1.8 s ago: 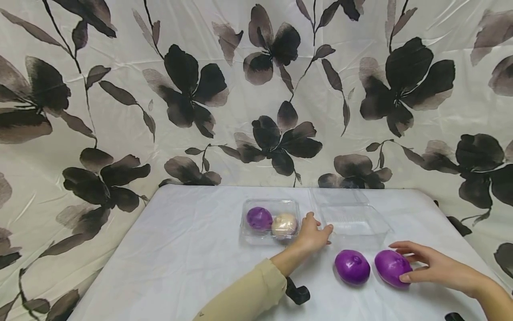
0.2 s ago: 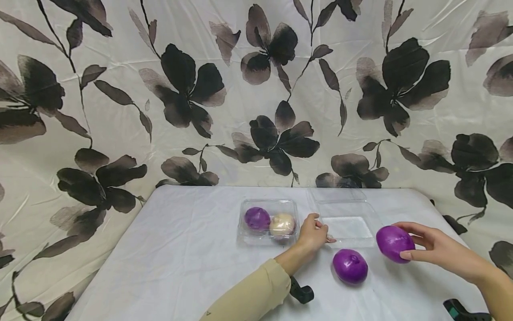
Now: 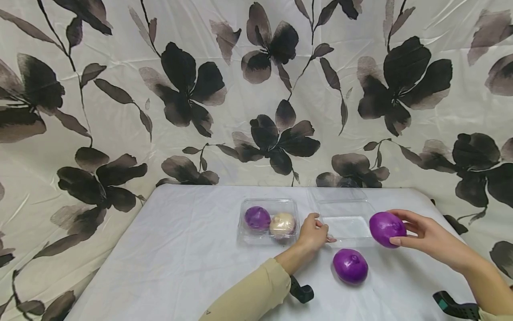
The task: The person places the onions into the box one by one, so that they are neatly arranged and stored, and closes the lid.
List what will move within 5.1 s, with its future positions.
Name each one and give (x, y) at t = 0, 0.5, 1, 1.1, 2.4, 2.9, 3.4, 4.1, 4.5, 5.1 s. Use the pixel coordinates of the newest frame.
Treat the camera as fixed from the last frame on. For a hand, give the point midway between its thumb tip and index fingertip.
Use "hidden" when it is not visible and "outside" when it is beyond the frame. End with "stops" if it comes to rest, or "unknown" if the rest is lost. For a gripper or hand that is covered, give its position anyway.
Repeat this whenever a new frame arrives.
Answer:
purple onion: (387, 229) (369, 221) (351, 220) (347, 220) (336, 223) stops
right hand: (378, 224) (359, 216) (340, 215) (337, 216) (327, 217) (340, 216) (357, 221) (364, 248) (351, 257) (339, 259)

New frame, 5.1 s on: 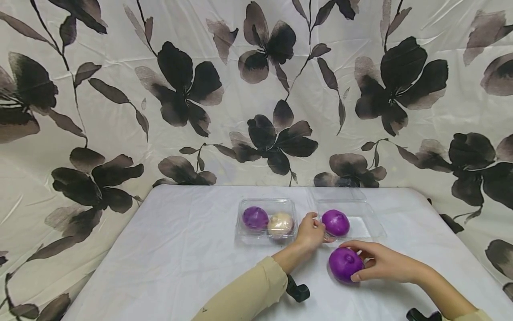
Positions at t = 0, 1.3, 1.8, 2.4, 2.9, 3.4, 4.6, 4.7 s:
purple onion: (346, 265) (376, 223) (368, 218) (363, 223) stops
right hand: (337, 259) (365, 219) (357, 216) (350, 220) (349, 220) (350, 219) (363, 199) (362, 199)

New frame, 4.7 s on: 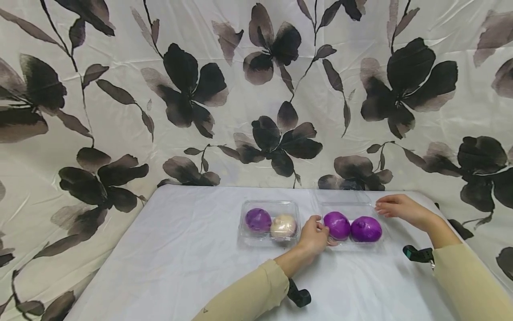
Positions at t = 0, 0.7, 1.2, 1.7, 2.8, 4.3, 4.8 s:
right hand: (367, 202) (360, 199) (361, 199) (363, 200) (366, 202) (370, 213) (371, 213)

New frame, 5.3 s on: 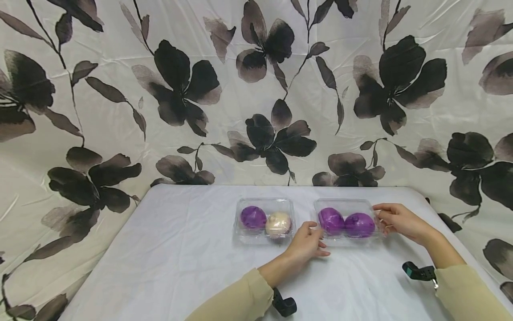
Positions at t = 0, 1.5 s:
right hand: (364, 210) (371, 225)

